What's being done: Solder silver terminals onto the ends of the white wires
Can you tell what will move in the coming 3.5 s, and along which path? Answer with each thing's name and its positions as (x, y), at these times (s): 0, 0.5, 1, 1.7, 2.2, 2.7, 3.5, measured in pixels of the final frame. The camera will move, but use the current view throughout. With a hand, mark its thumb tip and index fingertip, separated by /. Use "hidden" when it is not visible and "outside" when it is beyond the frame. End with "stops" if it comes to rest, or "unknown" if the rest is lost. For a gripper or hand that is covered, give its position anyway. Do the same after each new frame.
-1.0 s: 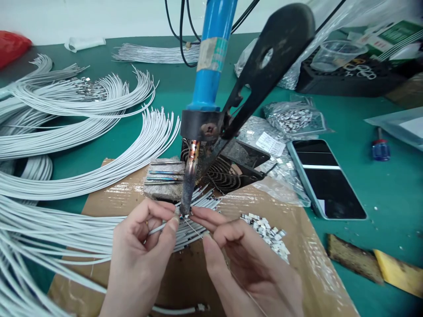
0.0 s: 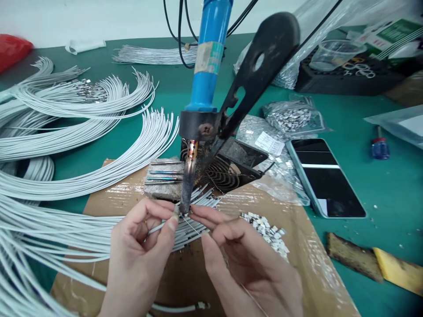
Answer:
right hand: (205, 231)/(207, 252) (204, 230)/(206, 254) (203, 230)/(207, 254) (202, 231)/(205, 253) (200, 232)/(203, 251) (200, 231)/(204, 251) (197, 232)/(200, 246)

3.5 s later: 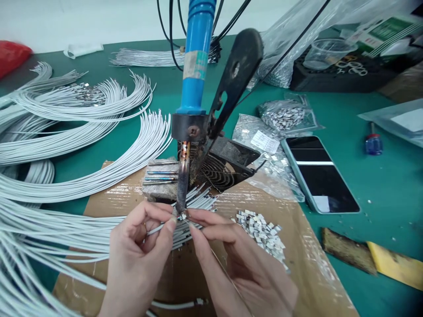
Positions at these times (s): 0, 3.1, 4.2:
thin solder wire: (221, 266) hidden outside
white wire: (154, 230) (189, 289) (187, 303)
small silver terminal: (183, 216) (206, 274) (205, 277)
left hand: (174, 218)/(174, 225) (195, 288)/(178, 303) (180, 277)/(182, 292)
right hand: (193, 229)/(196, 242) (268, 300)/(272, 296) (204, 304)/outside

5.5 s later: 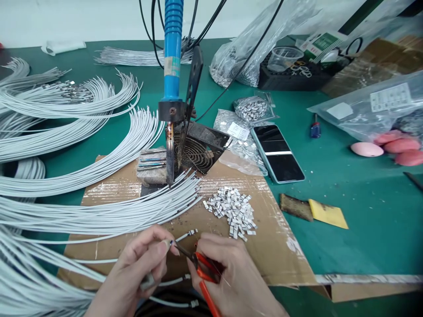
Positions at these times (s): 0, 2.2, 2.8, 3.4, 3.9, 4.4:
red-handled scissors: (204, 271) (311, 279) (248, 295) (195, 297) (195, 284) (272, 259)
thin solder wire: hidden hidden (254, 284) (206, 277) hidden hidden
white wire: (167, 246) (146, 223) (142, 259) (130, 246) (138, 251) (145, 256)
white wire: hidden hidden hidden (148, 272) (157, 275) (156, 250)
left hand: (172, 235)/(175, 252) (156, 218)/(158, 225) (152, 260)/(150, 278) (147, 250)/(150, 238) unknown
right hand: (197, 265)/(218, 277) (267, 244)/(301, 282) (208, 249)/(214, 272) (160, 255)/(161, 264) (159, 270)/(161, 273) (236, 224)/(243, 265)

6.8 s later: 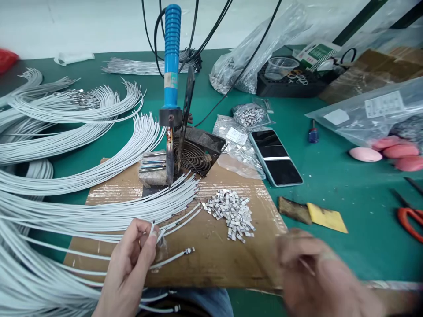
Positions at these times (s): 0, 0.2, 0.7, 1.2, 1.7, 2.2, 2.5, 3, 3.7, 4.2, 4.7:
thin solder wire: (305, 264) (273, 261) (202, 253) (202, 256) (203, 256) (208, 255) (198, 270) (215, 258) (249, 249) (251, 242) (209, 249)
white wire: (151, 231) (151, 236) (152, 248) (151, 249) (149, 248) (154, 252) (152, 254) (145, 247) (143, 240) stops
white wire: (160, 236) (162, 241) (161, 251) (163, 250) (155, 258) (162, 254) (166, 246) (151, 255) (149, 248) stops
small silver terminal: hidden hidden hidden hidden hidden hidden hidden hidden (207, 204) (213, 207) (181, 229)
left hand: (157, 229)/(156, 242) (158, 232)/(157, 243) (165, 241)/(163, 257) (173, 242)/(160, 260) (172, 247)/(160, 264) (168, 246)/(164, 264) (173, 237)/(165, 261) (168, 241)/(166, 251) (163, 234)/(162, 244) (168, 235)/(165, 240) (171, 234)/(162, 239)
right hand: (324, 252)/(286, 262) (218, 232)/(188, 239) (169, 245)/(167, 251) (172, 245)/(166, 249) (171, 255)/(170, 267) (178, 246)/(176, 263) (174, 245)/(168, 251) (182, 230)/(184, 254) (213, 203)/(210, 204) (219, 213)/(212, 206) (184, 228)/(173, 228)

